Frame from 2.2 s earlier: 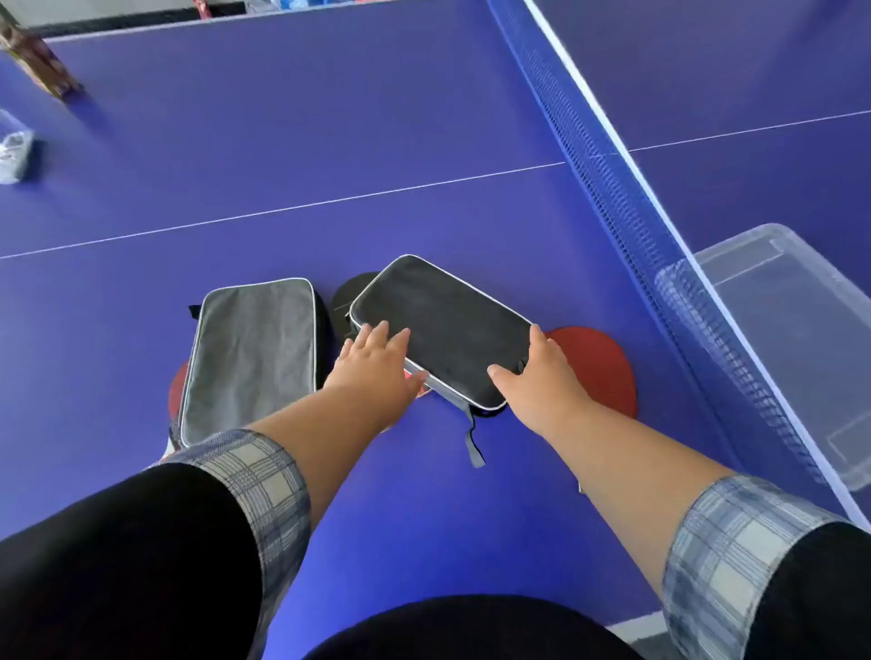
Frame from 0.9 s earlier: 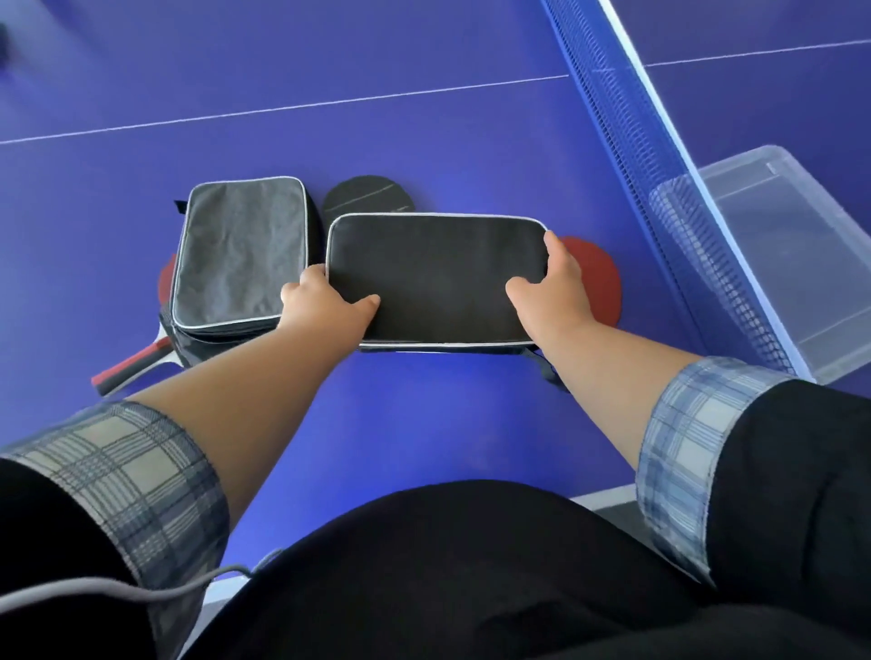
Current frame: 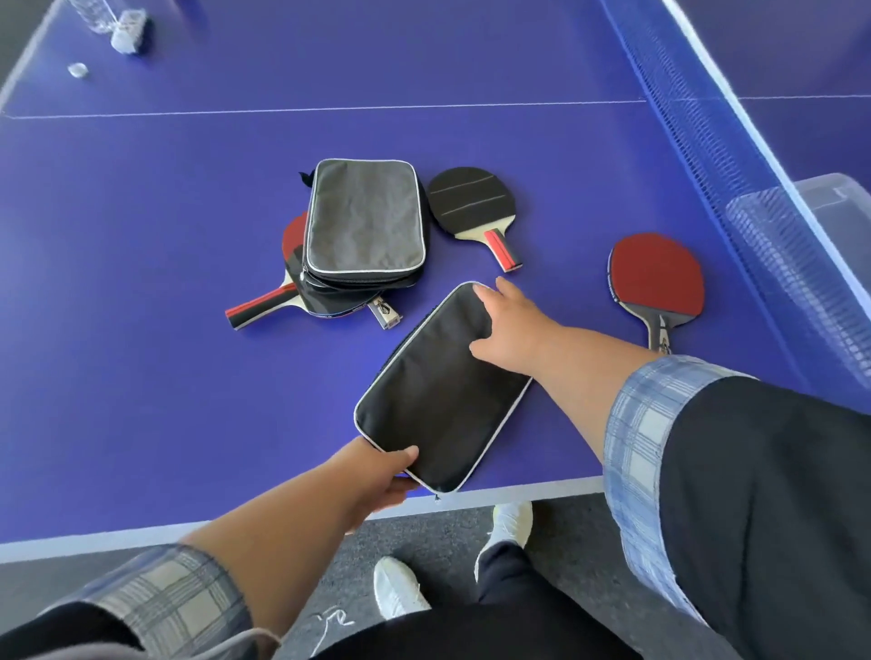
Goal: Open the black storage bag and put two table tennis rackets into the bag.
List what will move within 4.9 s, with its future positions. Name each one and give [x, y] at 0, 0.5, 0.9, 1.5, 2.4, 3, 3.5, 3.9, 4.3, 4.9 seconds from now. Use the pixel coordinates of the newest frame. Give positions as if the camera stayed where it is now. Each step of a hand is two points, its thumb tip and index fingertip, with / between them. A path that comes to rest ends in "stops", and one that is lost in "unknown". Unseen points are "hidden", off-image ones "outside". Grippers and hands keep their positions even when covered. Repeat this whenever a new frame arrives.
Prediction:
black racket bag with clear window: [444, 388] [458, 381] [455, 346] [507, 362] [535, 376] [521, 352] [507, 352] [513, 387] [504, 391] [521, 378]
left hand: [416, 453]/[408, 450] [399, 398]/[378, 397] [470, 428]/[469, 382] [541, 443]/[527, 398] [538, 473]/[546, 420] [487, 386]/[507, 355] [476, 389]/[486, 350] [508, 438]/[513, 382] [531, 452]/[537, 385] [570, 416]/[555, 360]
right hand: [476, 346]/[480, 285] [456, 397]/[508, 370] [484, 332]/[499, 344] [570, 405]/[575, 368] [545, 407]/[541, 370] [541, 423]/[546, 370] [564, 434]/[555, 377] [521, 426]/[543, 367] [537, 408]/[554, 345] [623, 337]/[640, 300]

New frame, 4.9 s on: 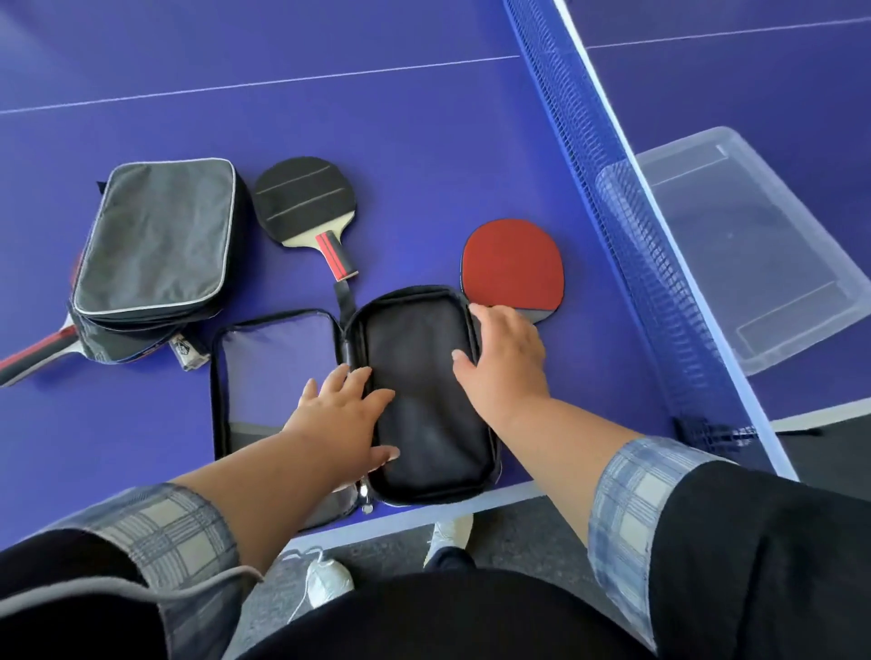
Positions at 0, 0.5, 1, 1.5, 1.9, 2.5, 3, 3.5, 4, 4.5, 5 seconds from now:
black racket with striped rubber and short handle: [308, 210] [308, 210] [304, 212] [303, 188] [377, 288] [416, 370] [413, 370] [443, 444] stops
red racket with gray handle: [513, 276] [513, 276] [513, 276] [513, 276] [513, 276] [513, 276] [513, 276] [510, 277] [524, 270] [441, 304] [424, 362]
left hand: [398, 446]/[391, 379] [353, 289]/[339, 276] [286, 235]/[298, 250] [274, 209]/[286, 227] [340, 301]/[348, 308] [371, 394]/[381, 400] [374, 394]/[348, 378] [444, 289]/[438, 270] [498, 271]/[477, 255] [391, 311]/[392, 303] [379, 371]/[365, 356]
right hand: [456, 350]/[476, 305] [416, 283]/[423, 259] [320, 254]/[355, 245] [320, 278]/[333, 270] [410, 282]/[426, 252] [452, 367]/[466, 324] [455, 367]/[472, 333] [551, 294]/[564, 279] [565, 287]/[559, 288] [482, 316]/[490, 292] [461, 358]/[474, 336]

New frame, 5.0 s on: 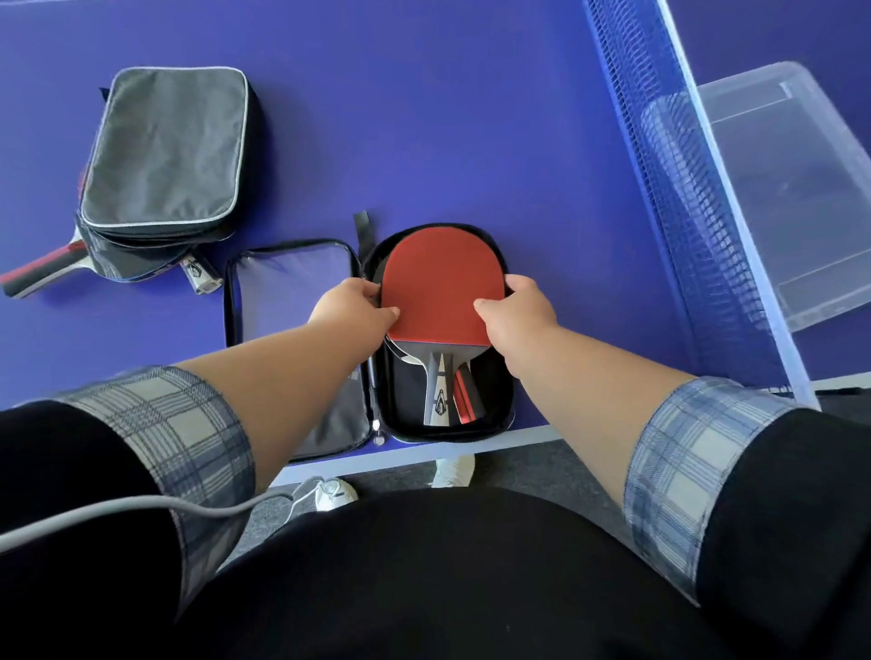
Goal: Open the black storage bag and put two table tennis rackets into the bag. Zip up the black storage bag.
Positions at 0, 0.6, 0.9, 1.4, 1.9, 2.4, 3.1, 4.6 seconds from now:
black racket bag with clear window: [370, 347] [370, 347] [370, 347] [373, 338] [366, 334] [432, 328] [434, 328] [436, 293]
red racket with gray handle: [441, 302] [430, 301] [423, 300] [417, 292] stops
left hand: [396, 306]/[381, 291] [380, 306]/[366, 285] [353, 309]/[334, 285] [243, 377]/[225, 353] [290, 324]/[276, 334] [445, 342]/[450, 328] [474, 369]/[496, 351] [484, 398]/[518, 318]
right hand: [482, 297]/[495, 277] [467, 310]/[487, 273] [441, 302]/[481, 248] [245, 450]/[289, 371] [279, 413]/[249, 360] [482, 386]/[496, 389] [497, 384]/[499, 386] [498, 397]/[498, 403]

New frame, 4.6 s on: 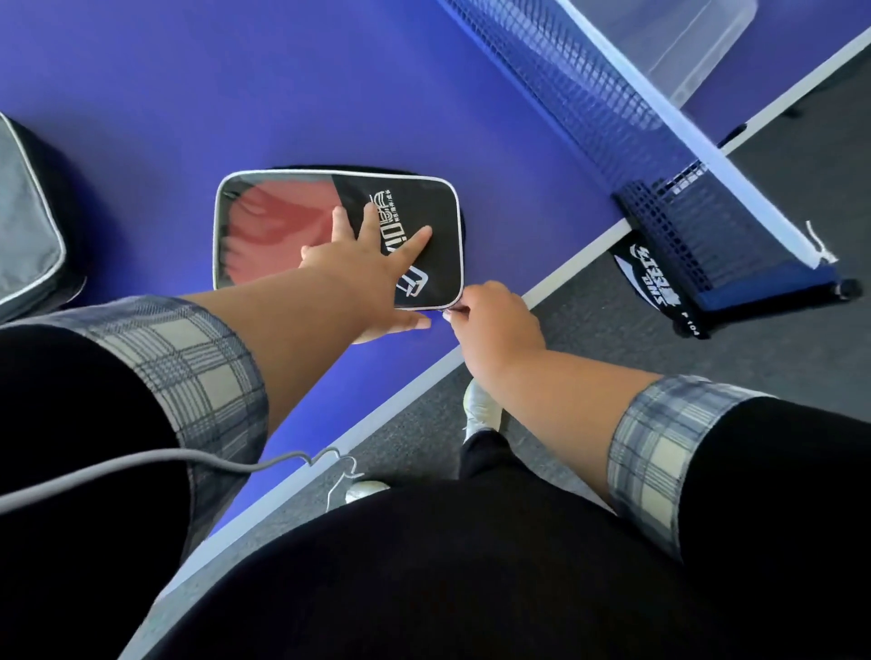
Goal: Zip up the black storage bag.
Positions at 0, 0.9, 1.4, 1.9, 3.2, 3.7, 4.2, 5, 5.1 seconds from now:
black racket bag with clear window: [340, 241] [336, 247] [339, 248] [349, 257] [355, 261] [357, 245] [359, 233] [350, 229] [351, 230]
left hand: [436, 311]/[428, 219] [420, 288]/[411, 217] [378, 253]/[384, 209] [376, 254]/[384, 207] [280, 150]/[302, 160] [224, 172]/[237, 177] [174, 230]/[199, 222] [215, 349]/[235, 326] [219, 347]/[240, 325]
right hand: [450, 306]/[454, 313] [474, 218]/[488, 226] [487, 178]/[491, 191] [394, 146]/[405, 154] [326, 232]/[379, 175] [242, 243]/[252, 171] [241, 246]/[262, 183] [243, 246]/[255, 182] [242, 244]/[254, 180]

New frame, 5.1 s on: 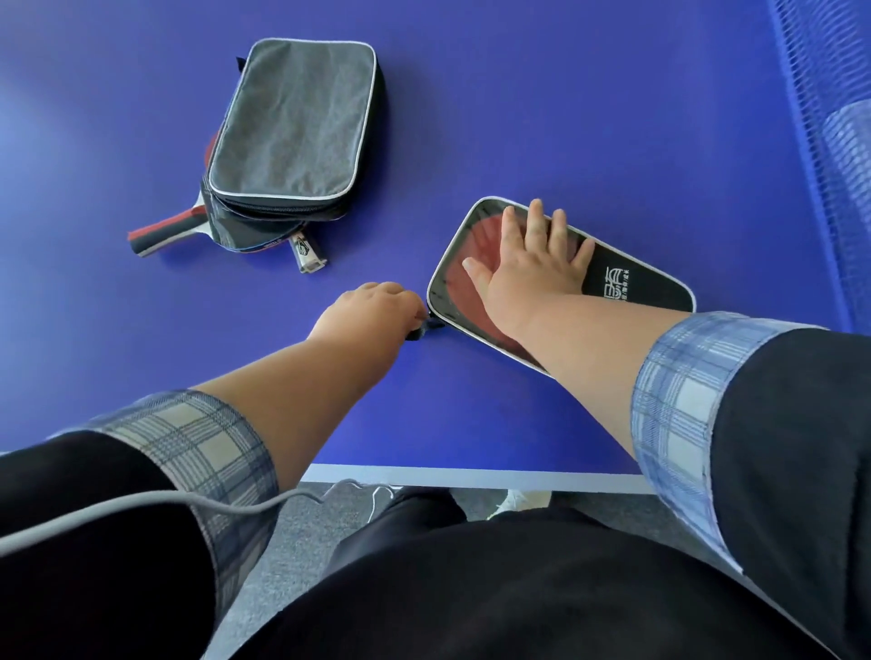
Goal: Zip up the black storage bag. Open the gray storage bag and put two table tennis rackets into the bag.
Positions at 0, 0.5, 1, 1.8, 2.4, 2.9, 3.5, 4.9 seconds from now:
black racket bag with clear window: [555, 293] [554, 296] [546, 305] [715, 285] [734, 267] stops
gray racket bag: [295, 122] [295, 122] [295, 122] [295, 122] [295, 122] [295, 122] [345, 147] [509, 297]
red racket with gray handle: [480, 268] [480, 268] [515, 283] [731, 238] [730, 225] stops
left hand: [394, 323]/[420, 315] [427, 332]/[431, 333] [479, 278]/[459, 269] [720, 232]/[708, 152] [618, 281]/[605, 204] [282, 281]/[248, 238] [218, 166]/[227, 146] [440, 381]/[446, 346]
right hand: [469, 256]/[514, 209] [475, 254]/[515, 206] [642, 337]/[671, 313] [746, 353]/[793, 348] [685, 247]/[677, 217] [380, 218]/[400, 195] [341, 151]/[377, 157] [569, 359]/[572, 357]

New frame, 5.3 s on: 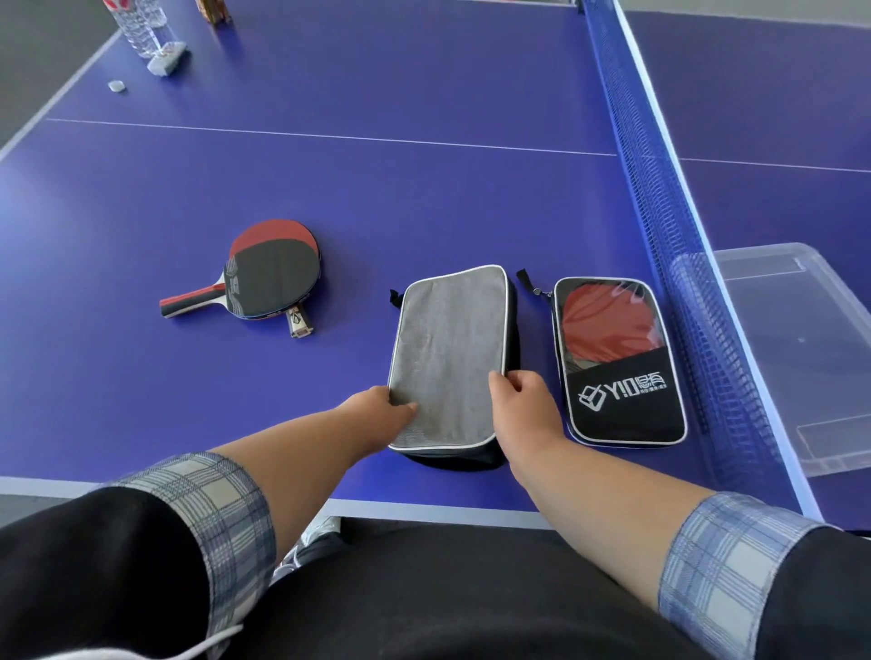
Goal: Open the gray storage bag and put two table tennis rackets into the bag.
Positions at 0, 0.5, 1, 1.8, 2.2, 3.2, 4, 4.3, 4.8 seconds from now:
gray racket bag: [452, 362] [431, 363] [397, 363] stops
black racket with long red-black handle: [260, 282] [260, 282] [260, 282] [260, 282] [257, 278] [295, 279] [467, 346] [459, 356] [462, 358]
left hand: [415, 401]/[396, 399] [402, 335]/[398, 309] [289, 362]/[285, 299] [204, 300]/[198, 275] [204, 288]/[210, 291] [252, 249]/[261, 266] [423, 356]/[431, 363] [420, 373]/[418, 365] [428, 380]/[412, 346]
right hand: [495, 372]/[494, 390] [396, 353]/[375, 339] [350, 383]/[376, 338] [248, 318]/[266, 302] [260, 303]/[260, 314] [332, 294]/[327, 290] [503, 363]/[496, 342] [493, 371]/[498, 349] [461, 390]/[518, 345]

